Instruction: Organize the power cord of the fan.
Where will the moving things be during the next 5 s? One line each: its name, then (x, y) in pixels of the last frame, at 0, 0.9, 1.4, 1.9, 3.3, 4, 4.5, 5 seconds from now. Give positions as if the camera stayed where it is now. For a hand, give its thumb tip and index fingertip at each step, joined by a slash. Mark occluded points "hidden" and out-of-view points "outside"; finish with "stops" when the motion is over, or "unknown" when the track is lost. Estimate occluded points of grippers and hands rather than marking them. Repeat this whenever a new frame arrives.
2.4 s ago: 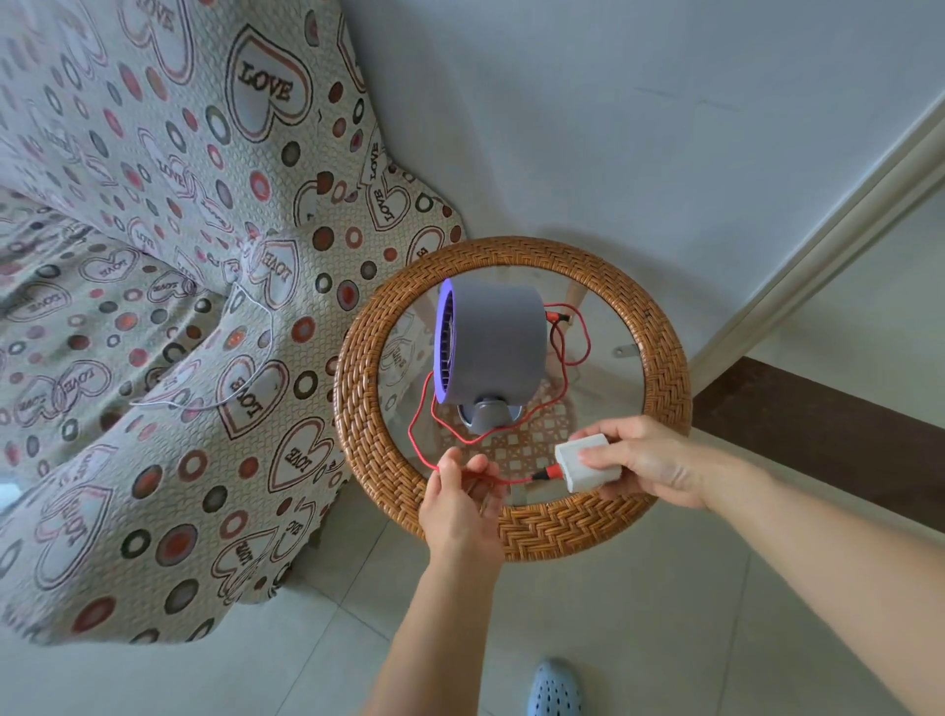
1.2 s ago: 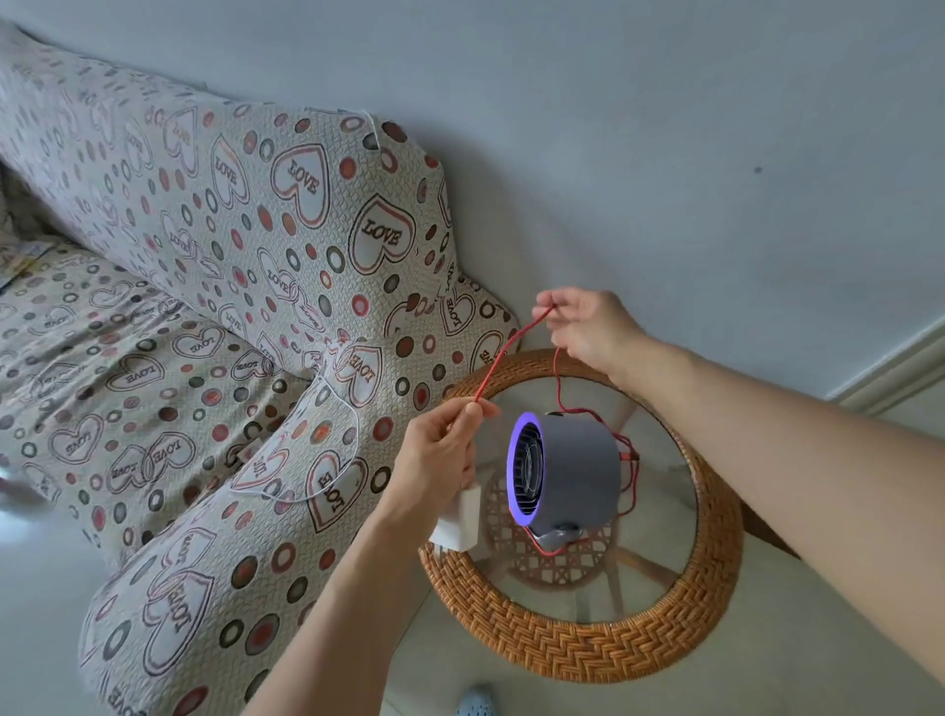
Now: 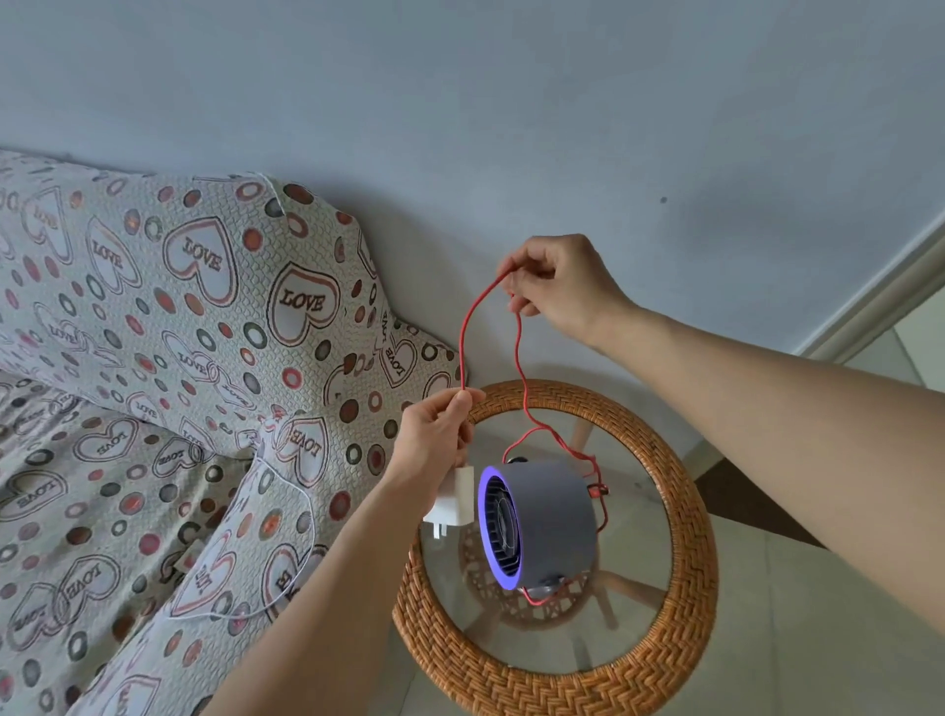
red power cord with white plug adapter: (495, 283) (495, 315) (482, 334) (470, 391) (542, 418) (562, 422) (550, 421) (550, 421)
left hand: (464, 394)/(486, 400) (497, 337)/(514, 355) (490, 347)/(508, 357) (478, 394)/(504, 396) (468, 406)/(413, 432) (530, 412)/(523, 436) (523, 427)/(535, 445) (523, 439)/(521, 440)
right hand: (509, 275)/(501, 276) (561, 404)/(564, 412) (562, 433)/(558, 447) (582, 441)/(560, 437) (630, 360)/(592, 349) (658, 279)/(640, 260) (653, 297)/(656, 305) (712, 292)/(716, 291)

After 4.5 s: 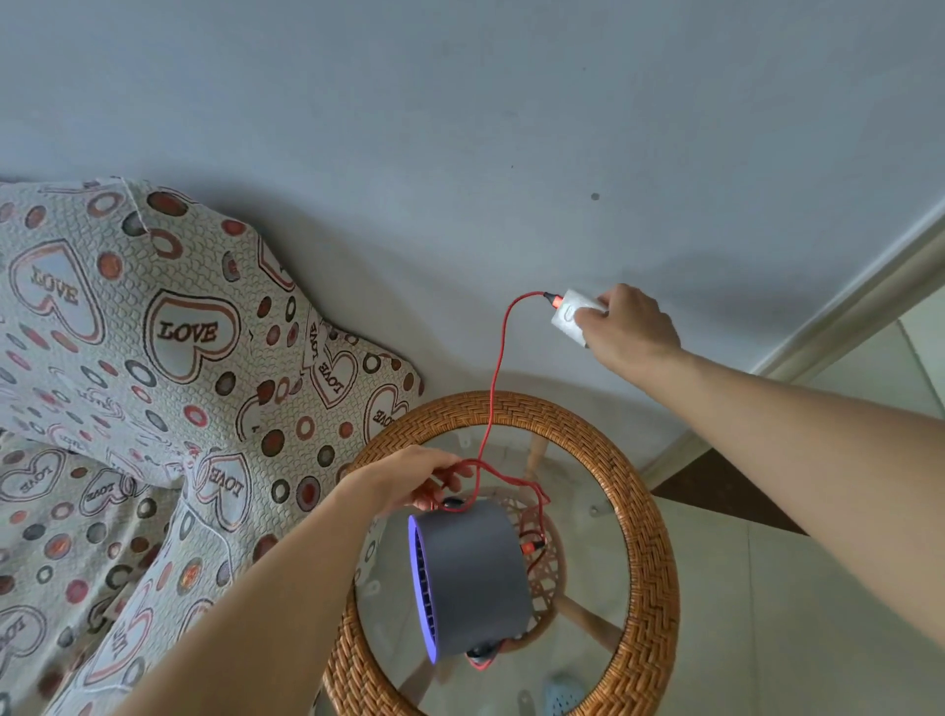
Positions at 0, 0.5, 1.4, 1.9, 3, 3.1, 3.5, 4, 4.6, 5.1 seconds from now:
red power cord with white plug adapter: (480, 461) (478, 463) (538, 456) (594, 503) outside outside outside hidden outside outside
left hand: (454, 463)/(469, 483) (456, 475)/(455, 476) (482, 435)/(480, 442) (545, 479)/(548, 490) outside outside unknown
right hand: (591, 313)/(598, 319) (655, 310)/(663, 304) (773, 344)/(782, 337) outside outside outside outside outside outside outside

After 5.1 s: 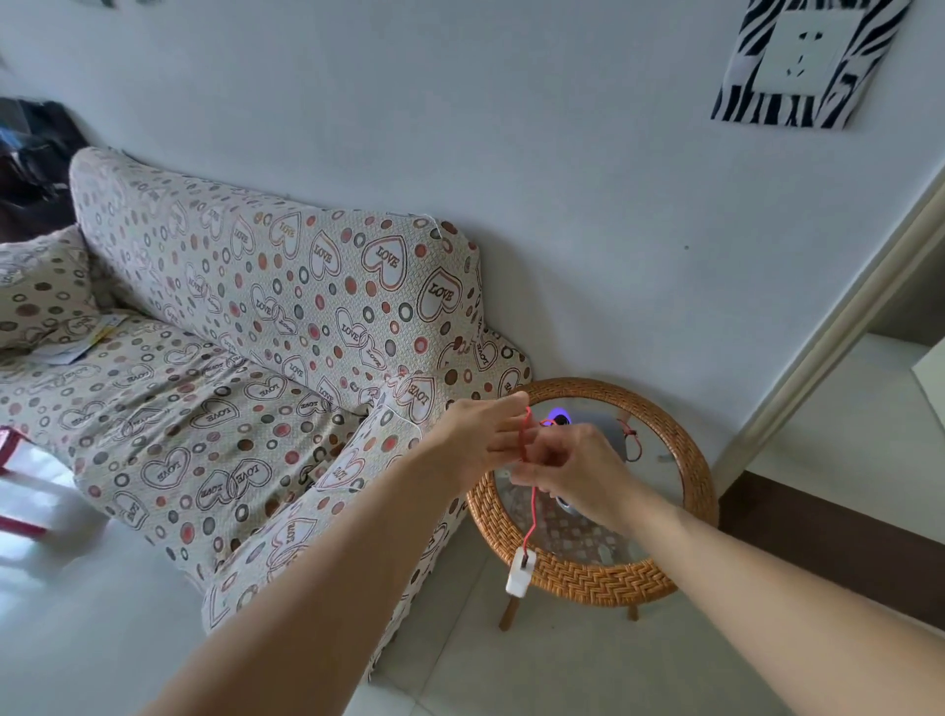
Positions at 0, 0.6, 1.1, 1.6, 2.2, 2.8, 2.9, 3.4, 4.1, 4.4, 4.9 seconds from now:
red power cord with white plug adapter: (527, 443) (495, 354) (513, 267) (558, 225) (613, 239) (617, 359) (643, 366) (726, 421) (763, 584) (692, 642) outside
left hand: (531, 403)/(536, 420) (488, 368)/(507, 383) (478, 310)/(486, 310) (487, 260)/(499, 269) (512, 278)/(527, 291) (557, 368)/(582, 382) (574, 374)/(601, 390) (635, 523)/(647, 564) (695, 648)/(748, 671) (679, 667)/outside (544, 614)/(577, 654)
right hand: (508, 475)/(536, 480) (507, 344)/(486, 347) (510, 292)/(507, 281) (563, 242)/(574, 242) (622, 254)/(619, 269) (614, 398)/(604, 401) (607, 414)/(605, 394) (817, 401)/(776, 445) (754, 625)/(747, 654) (705, 622)/(681, 632) outside

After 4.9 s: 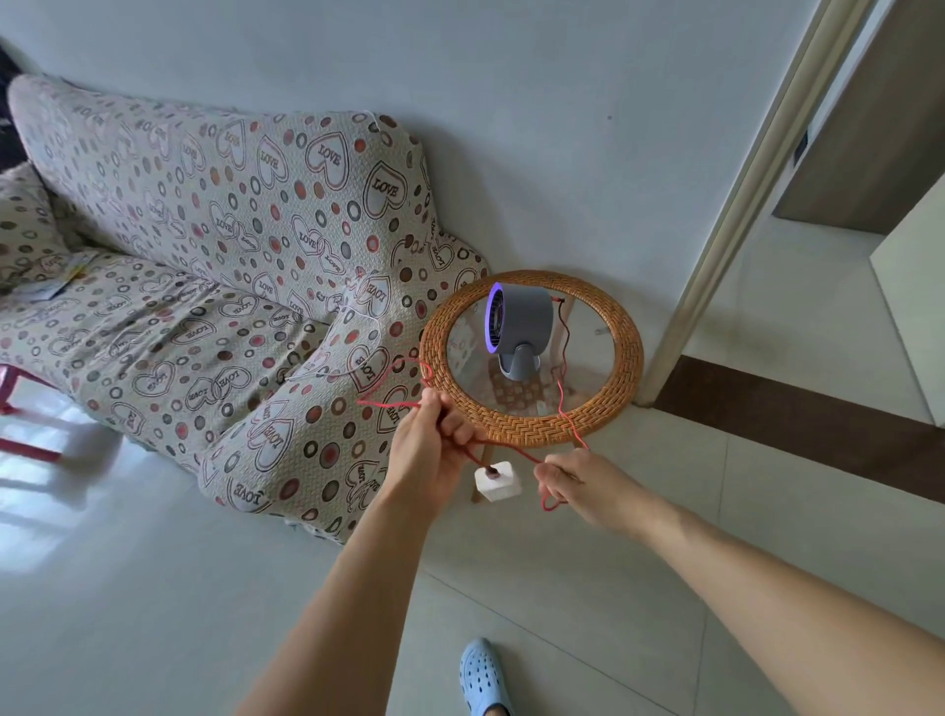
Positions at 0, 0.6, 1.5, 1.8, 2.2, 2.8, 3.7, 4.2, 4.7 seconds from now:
red power cord with white plug adapter: (475, 459) (488, 425) (499, 351) (484, 347) (501, 346) (540, 342) (560, 343) (548, 357) (542, 372)
left hand: (432, 387)/(451, 403) (391, 364)/(402, 388) (510, 380)/(514, 390) (482, 353)/(489, 363) (484, 352)/(493, 357) (526, 343)/(539, 343) (542, 333)/(559, 341) (559, 374)/(556, 371) (539, 385)/(536, 383)
right hand: (535, 464)/(559, 499) (586, 417)/(615, 435) (529, 331)/(527, 319) (568, 351)/(562, 360) (545, 354)/(540, 354) (560, 336)/(567, 354) (573, 337)/(563, 350) (590, 346)/(581, 339) (579, 366)/(575, 360)

